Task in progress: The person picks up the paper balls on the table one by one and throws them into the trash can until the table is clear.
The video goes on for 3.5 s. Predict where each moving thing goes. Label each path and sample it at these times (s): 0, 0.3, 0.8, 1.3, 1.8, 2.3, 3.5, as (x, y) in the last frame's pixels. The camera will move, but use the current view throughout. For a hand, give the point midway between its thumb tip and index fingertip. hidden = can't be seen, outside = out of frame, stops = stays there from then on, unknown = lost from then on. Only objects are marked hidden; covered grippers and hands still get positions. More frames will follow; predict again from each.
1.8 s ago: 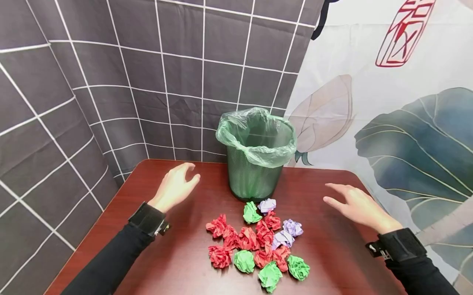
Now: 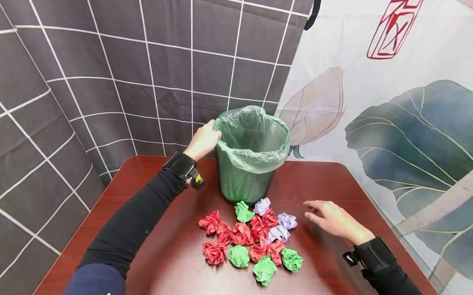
purple crumpled paper ball: (287, 220) (287, 220) (287, 220) (288, 220) (290, 219) (309, 181) (266, 129)
left hand: (219, 127) (219, 129) (219, 130) (216, 132) (216, 144) stops
right hand: (309, 211) (307, 212) (298, 211) (285, 220) (288, 218) (306, 182) (263, 128)

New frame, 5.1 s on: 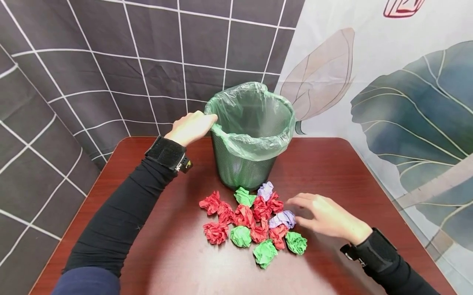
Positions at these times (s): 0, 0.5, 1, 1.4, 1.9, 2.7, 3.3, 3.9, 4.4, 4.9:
pale purple crumpled paper ball: (282, 220) (282, 220) (288, 214) (296, 196) (313, 158) (275, 100) hidden hidden hidden hidden
right hand: (294, 213) (286, 222) (292, 215) (302, 199) (321, 159) (282, 96) (285, 106) (320, 141) (316, 168) (296, 228)

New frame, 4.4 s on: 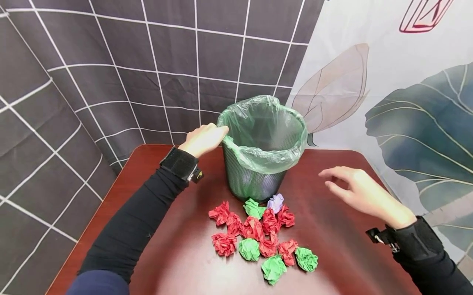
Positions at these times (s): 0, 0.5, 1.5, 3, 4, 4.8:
green crumpled paper ball: (307, 260) (307, 260) (335, 172) hidden hidden hidden
right hand: (328, 182) (306, 242) (342, 177) (293, 120) (315, 191) (288, 222)

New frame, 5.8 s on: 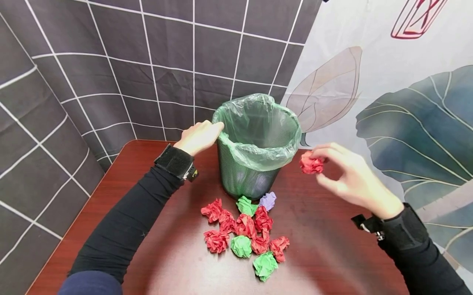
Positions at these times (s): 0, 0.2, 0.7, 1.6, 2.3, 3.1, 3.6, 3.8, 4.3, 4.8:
red crumpled paper ball: (312, 163) (319, 147) (289, 116) hidden hidden hidden hidden hidden hidden hidden
right hand: (318, 166) (327, 148) (294, 116) (297, 131) (287, 226) (266, 269) (268, 264) (271, 261) (280, 253) (282, 246)

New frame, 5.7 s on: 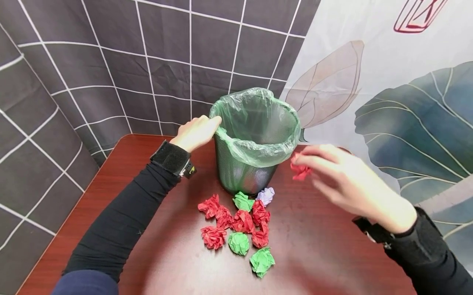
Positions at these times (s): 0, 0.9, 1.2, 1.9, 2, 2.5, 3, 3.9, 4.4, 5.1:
red crumpled paper ball: (300, 167) (281, 114) hidden hidden hidden hidden hidden hidden hidden hidden
green crumpled paper ball: (262, 262) (262, 262) (262, 262) (262, 262) (262, 262) (262, 262) (261, 263) (260, 265) (262, 261) (272, 193)
right hand: (307, 171) (284, 112) (283, 116) (287, 194) (281, 209) (267, 252) (259, 264) (264, 265) (265, 261) (279, 193)

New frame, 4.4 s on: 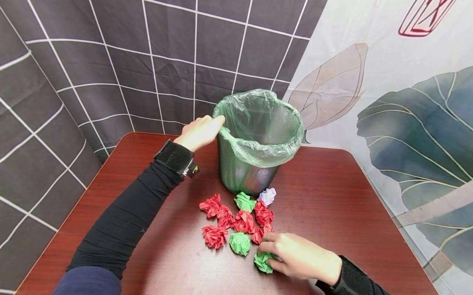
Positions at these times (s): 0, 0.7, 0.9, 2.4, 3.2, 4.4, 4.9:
green crumpled paper ball: (264, 261) (276, 193) (282, 167) hidden hidden hidden hidden
small purple crumpled paper ball: (268, 196) (268, 196) (268, 196) (268, 196) (268, 196) (269, 201) (276, 203)
right hand: (266, 261) (282, 194) (288, 167) (300, 126) (296, 191) (272, 204) (278, 205)

